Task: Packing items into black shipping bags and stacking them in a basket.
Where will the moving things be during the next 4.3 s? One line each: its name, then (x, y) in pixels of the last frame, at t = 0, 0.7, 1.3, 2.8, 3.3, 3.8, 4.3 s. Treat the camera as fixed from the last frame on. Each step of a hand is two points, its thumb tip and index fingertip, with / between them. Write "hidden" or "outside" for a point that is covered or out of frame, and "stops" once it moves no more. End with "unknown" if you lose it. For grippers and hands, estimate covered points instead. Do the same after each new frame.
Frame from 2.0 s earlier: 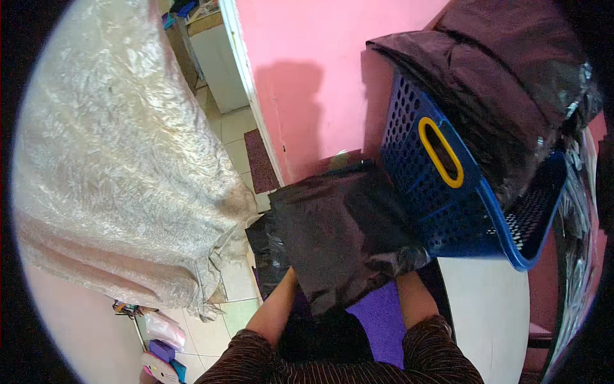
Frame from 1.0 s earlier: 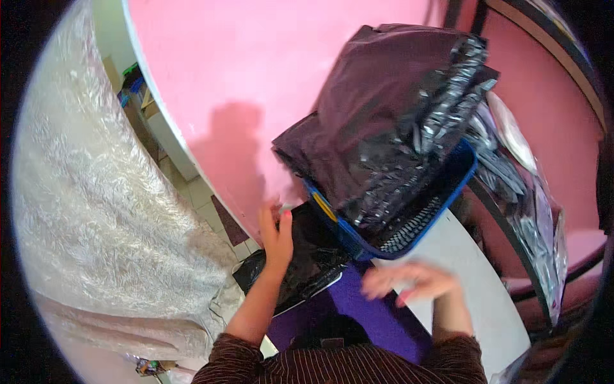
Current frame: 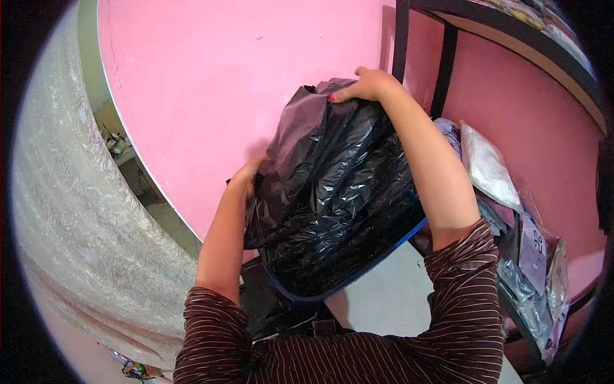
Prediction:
stack of black parcels: (331, 149) (367, 128) (375, 126) (343, 104) (219, 240) (217, 319) (238, 307)
left hand: (267, 154)/(274, 166) (310, 97)/(320, 102) (341, 107)/(348, 133) (259, 112)/(282, 125) (150, 274)/(172, 275) (187, 335)/(201, 333) (223, 317)/(230, 317)
right hand: (332, 98)/(358, 73) (405, 110)/(400, 115) (416, 111)/(411, 123) (403, 82)/(394, 84) (266, 227)/(267, 227) (246, 322)/(247, 313) (271, 302)/(269, 291)

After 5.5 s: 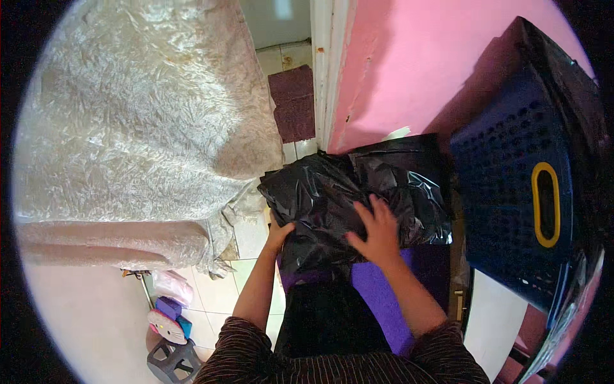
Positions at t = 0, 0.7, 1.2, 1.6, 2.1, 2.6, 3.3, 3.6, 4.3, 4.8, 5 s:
left hand: (295, 220)/(291, 211) (293, 201)/(281, 190) (326, 227)/(310, 202) (318, 201)/(294, 178) (319, 231)/(297, 209) (273, 259)/(259, 238) (289, 287)/(279, 274) (401, 313)/(409, 297) (462, 337)/(478, 321) (453, 335)/(469, 318) (452, 331)/(469, 316)
right hand: (357, 230)/(367, 199) (350, 233)/(362, 209) (334, 191)/(356, 166) (323, 187)/(329, 163) (327, 241)/(330, 208) (368, 297)/(378, 279) (387, 348)/(392, 338) (413, 372)/(419, 362) (453, 381)/(460, 382) (541, 344)/(541, 344) (540, 354)/(538, 353)

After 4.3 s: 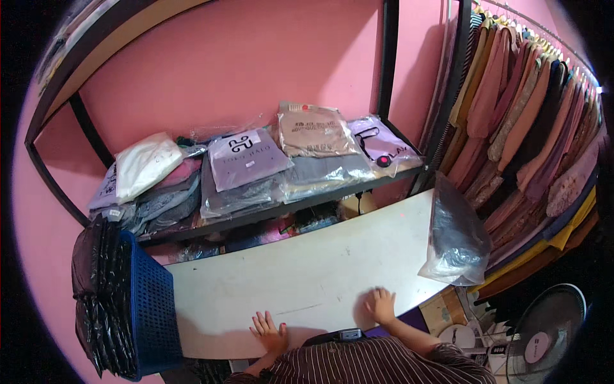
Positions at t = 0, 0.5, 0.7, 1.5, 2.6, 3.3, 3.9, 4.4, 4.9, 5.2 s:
dusty-pink shirt in clear printed bag: (315, 132) (313, 130) (315, 132) (344, 288) (371, 264) (353, 274) (353, 274) (352, 272) (366, 272) (366, 287)
left hand: (283, 326)/(264, 314) (290, 327)/(271, 315) (290, 326)/(270, 314) (303, 271)/(294, 266) (291, 263)/(292, 255) (316, 304)/(313, 301) (353, 317)/(349, 295) (333, 312)/(341, 293) (320, 281)/(317, 276) (333, 280)/(319, 270)
right hand: (362, 300)/(367, 285) (317, 165)/(322, 160) (324, 166)/(329, 165) (367, 264)/(375, 256) (400, 206)/(395, 212) (384, 265)/(387, 270) (385, 269)/(390, 262) (388, 281)/(376, 274) (394, 248)/(393, 235) (374, 261)/(377, 242)

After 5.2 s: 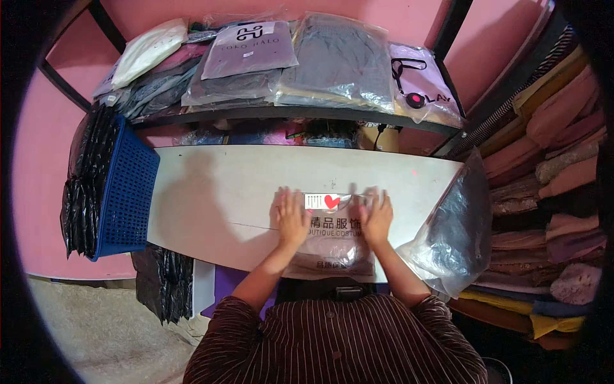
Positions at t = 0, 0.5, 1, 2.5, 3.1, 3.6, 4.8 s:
dusty-pink shirt in clear printed bag: (333, 235) (332, 232) (332, 232) (349, 212) (348, 212) (338, 200) (345, 220)
black shipping bag: hidden hidden hidden hidden (430, 286) (379, 239) (230, 226)
left hand: (307, 210)/(297, 192) (324, 228)/(319, 205) (324, 228)/(319, 205) (337, 220)/(329, 195) (340, 219)/(329, 194) (345, 231)/(344, 217) (268, 226)/(261, 216)

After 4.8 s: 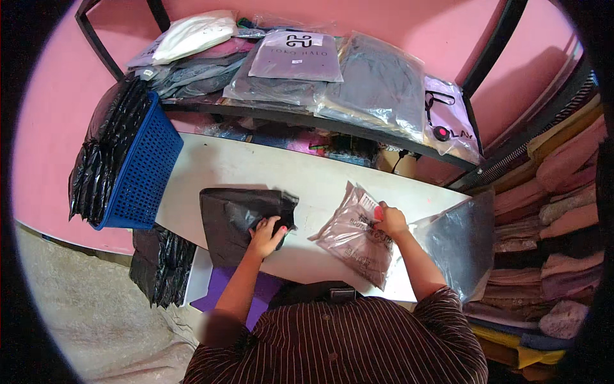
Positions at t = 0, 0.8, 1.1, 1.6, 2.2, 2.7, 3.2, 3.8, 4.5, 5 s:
dusty-pink shirt in clear printed bag: (357, 235) (360, 225) (360, 220) (322, 247) (325, 252) (311, 234) (312, 242) (319, 245) (296, 249) (309, 241)
black shipping bag: (245, 223) (247, 226) (244, 226) (256, 217) (256, 218) (254, 213) (258, 207) (276, 205) (285, 204) (287, 201)
left hand: (283, 230)/(277, 218) (281, 236)/(273, 224) (283, 242)/(252, 224) (295, 244)/(288, 225) (275, 233)/(272, 231) (268, 229)/(269, 222) (279, 231)/(285, 221) (290, 225)/(296, 218) (266, 258)/(263, 241) (275, 263)/(277, 258)
right hand: (376, 226)/(378, 206) (370, 247)/(364, 213) (365, 240)/(368, 205) (343, 262)/(332, 228) (340, 265)/(323, 238) (328, 252)/(314, 222) (317, 251)/(308, 219) (315, 245)/(312, 222) (322, 246)/(316, 238) (332, 235)/(335, 226)

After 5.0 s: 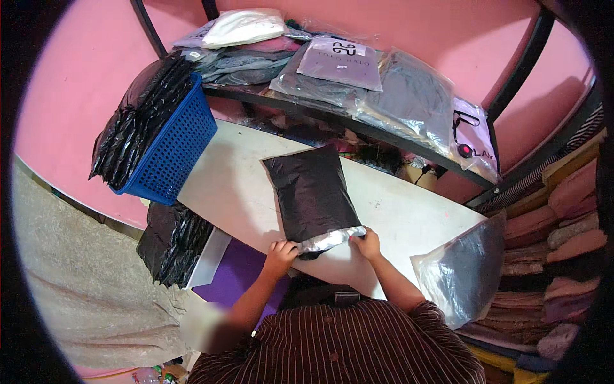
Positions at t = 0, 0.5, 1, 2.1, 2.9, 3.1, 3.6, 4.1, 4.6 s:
dusty-pink shirt in clear printed bag: (328, 239) (334, 202) (343, 268) hidden hidden hidden hidden hidden hidden
black shipping bag: (313, 198) (329, 192) (324, 249) (343, 172) (332, 212) stops
left hand: (292, 256)/(295, 251) (269, 208)/(269, 205) (281, 198)/(281, 198) (268, 184)/(268, 182) (317, 252)/(331, 230) (319, 249)/(329, 229) (331, 216)/(322, 193) (332, 218)/(323, 195) (322, 202)/(310, 182)
right hand: (350, 237)/(354, 229) (375, 201)/(377, 207) (354, 258)/(354, 231) (407, 182)/(410, 173) (368, 247)/(367, 231) (364, 243)/(364, 227) (337, 210)/(341, 189) unknown

